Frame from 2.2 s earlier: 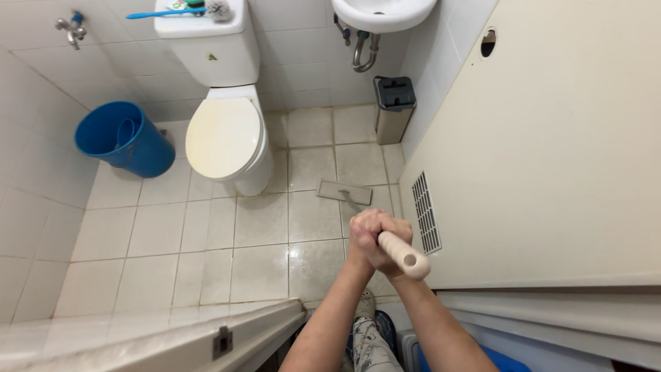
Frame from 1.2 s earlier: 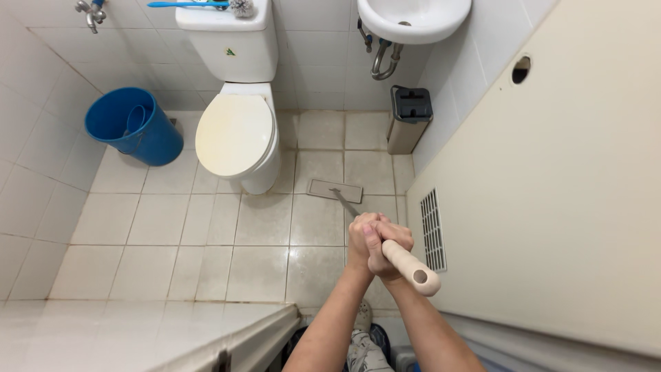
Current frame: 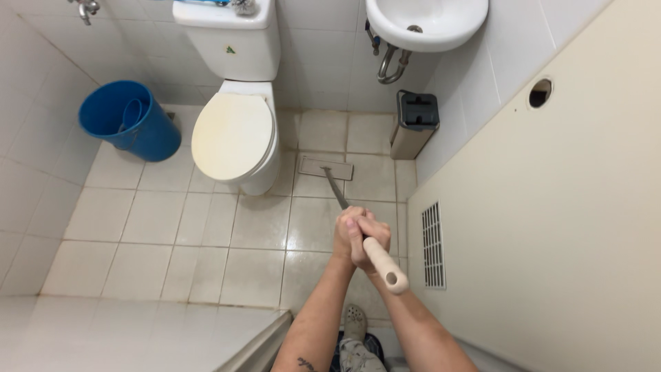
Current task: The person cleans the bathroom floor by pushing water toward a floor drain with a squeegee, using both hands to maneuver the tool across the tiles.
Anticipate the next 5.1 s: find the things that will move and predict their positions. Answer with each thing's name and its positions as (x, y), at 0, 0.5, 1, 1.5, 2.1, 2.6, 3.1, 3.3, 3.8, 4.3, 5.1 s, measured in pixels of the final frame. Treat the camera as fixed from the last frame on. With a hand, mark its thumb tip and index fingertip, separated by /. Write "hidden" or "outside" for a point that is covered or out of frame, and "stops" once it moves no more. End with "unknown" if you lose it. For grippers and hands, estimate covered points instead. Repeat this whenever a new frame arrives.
flat mop with grey pole and beige handle: (342, 202) (333, 256) (317, 284) (309, 238) (313, 217) (319, 211) (296, 197) (276, 185) (232, 166) (225, 153) (264, 128)
left hand: (373, 217)/(364, 223) (367, 252)/(365, 258) (378, 272)/(372, 275) (356, 236)/(350, 239) (349, 206)/(345, 214) (351, 202)/(347, 204) (328, 178)/(326, 192) (310, 172)/(307, 185) (278, 189)/(265, 174) (271, 168)/(263, 163) (283, 117)/(287, 125)
right hand: (352, 221)/(352, 230) (360, 268)/(362, 289) (376, 273)/(376, 299) (351, 235)/(357, 254) (338, 220)/(347, 224) (363, 213)/(354, 207) (333, 188)/(330, 185) (310, 178)/(306, 174) (269, 181)/(263, 176) (264, 165)/(257, 159) (302, 113)/(288, 101)

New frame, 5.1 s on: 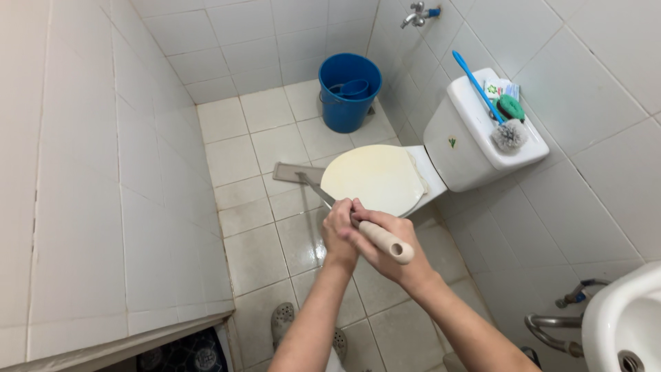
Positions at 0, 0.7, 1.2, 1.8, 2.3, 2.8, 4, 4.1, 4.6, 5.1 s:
flat mop with grey pole and beige handle: (326, 197) (303, 158) (286, 105) (286, 91) (298, 108) (326, 149) (296, 97) (292, 91) (295, 81) (299, 108)
left hand: (356, 204)/(353, 211) (331, 193)/(326, 176) (264, 143)/(258, 132) (236, 141)/(231, 135) (261, 153)/(257, 146) (306, 182)/(302, 174) (259, 136)/(256, 129) (252, 133)/(248, 127) (243, 137)/(239, 134) (269, 154)/(266, 148)
right hand: (345, 232)/(354, 210) (324, 193)/(323, 188) (300, 130)/(299, 127) (297, 114)/(297, 113) (313, 134)/(313, 132) (353, 177)/(352, 178) (310, 124)/(311, 126) (304, 116)/(307, 117) (307, 104)/(309, 104) (314, 137)/(317, 137)

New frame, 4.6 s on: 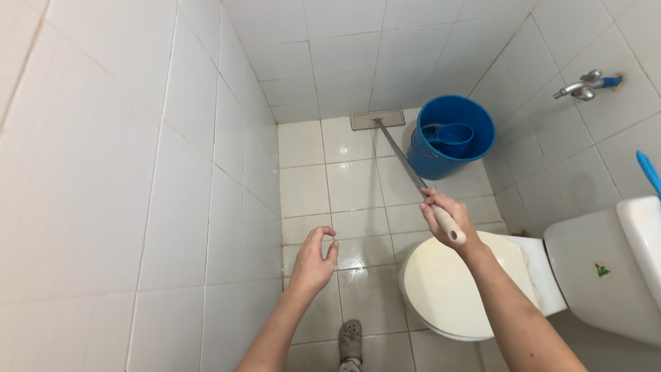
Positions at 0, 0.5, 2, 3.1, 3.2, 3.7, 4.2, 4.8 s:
flat mop with grey pole and beige handle: (411, 172) (421, 229) (428, 265) (379, 190) (382, 199) (421, 295) (437, 369) (393, 296)
left hand: (335, 242)/(330, 234) (373, 287)/(368, 273) (429, 316)/(427, 288) (355, 269)/(351, 250) (364, 276)/(360, 256) (435, 336)/(433, 301) outside (454, 314)/(434, 322)
right hand: (422, 206)/(425, 206) (438, 276)/(442, 277) (484, 310)/(470, 306) (399, 216)/(397, 220) (403, 227)/(400, 232) (462, 345)/(456, 344) outside (469, 366)/(456, 366)

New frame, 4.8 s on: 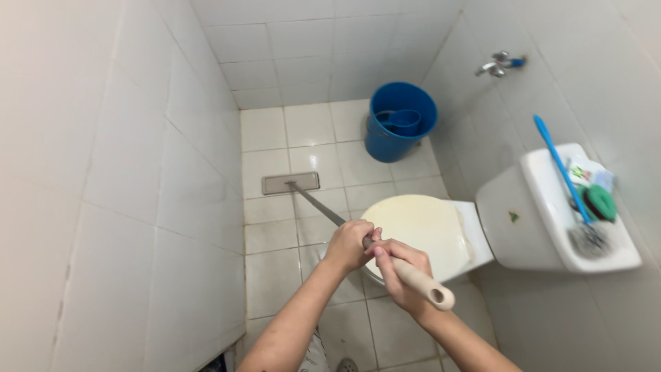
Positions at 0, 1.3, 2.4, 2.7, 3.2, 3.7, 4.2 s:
flat mop with grey pole and beige handle: (328, 213) (294, 144) (310, 260) (307, 255) (279, 184) (272, 135) (285, 137)
left hand: (381, 233)/(366, 242) (296, 202)/(286, 184) (369, 266)/(357, 280) (367, 264)/(356, 276) (322, 206)/(310, 217) (290, 185)/(275, 166) (282, 198)/(268, 182)
right hand: (379, 250)/(371, 253) (310, 166)/(309, 170) (347, 327)/(353, 326) (350, 307)/(373, 316) (293, 223)/(301, 236) (277, 161)/(285, 170) (292, 166)/(295, 170)

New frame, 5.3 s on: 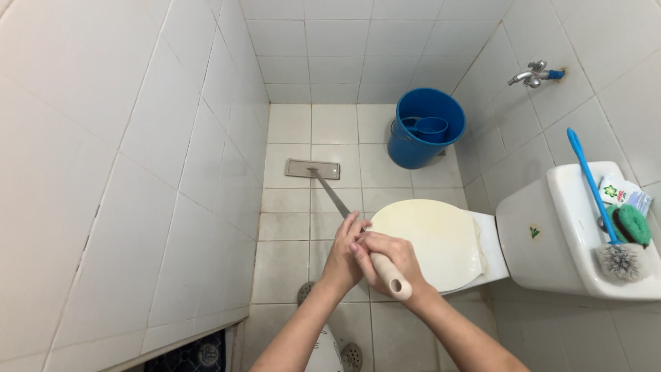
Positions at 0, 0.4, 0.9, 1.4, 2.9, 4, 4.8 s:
flat mop with grey pole and beige handle: (339, 204) (329, 168) (312, 109) (299, 87) (339, 84) (382, 79) (356, 103)
left hand: (373, 245)/(373, 237) (364, 194)/(353, 203) (343, 137)/(334, 143) (322, 117)/(315, 122) (359, 120)/(352, 131) (383, 112)/(377, 116) (364, 140)/(355, 145)
right hand: (354, 247)/(358, 251) (339, 210)/(345, 216) (321, 140)/(325, 147) (295, 115)/(301, 119) (324, 120)/(333, 126) (347, 115)/(356, 120) (327, 143)/(339, 148)

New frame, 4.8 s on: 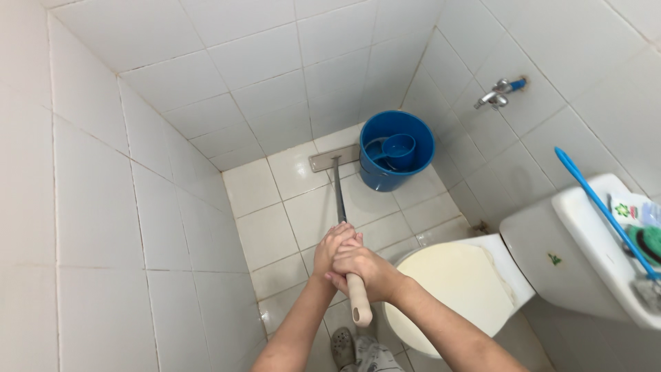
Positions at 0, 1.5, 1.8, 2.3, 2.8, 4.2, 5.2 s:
flat mop with grey pole and beige handle: (340, 205) outside (435, 363) (367, 254) (345, 220) outside (296, 228)
left hand: (360, 234)/(353, 241) outside outside (403, 281)/(395, 284) (375, 250)/(366, 249) outside (335, 245)/(329, 245)
right hand: (330, 279)/(346, 280) outside outside (389, 325)/(402, 332) (355, 288)/(365, 290) outside (314, 277)/(318, 279)

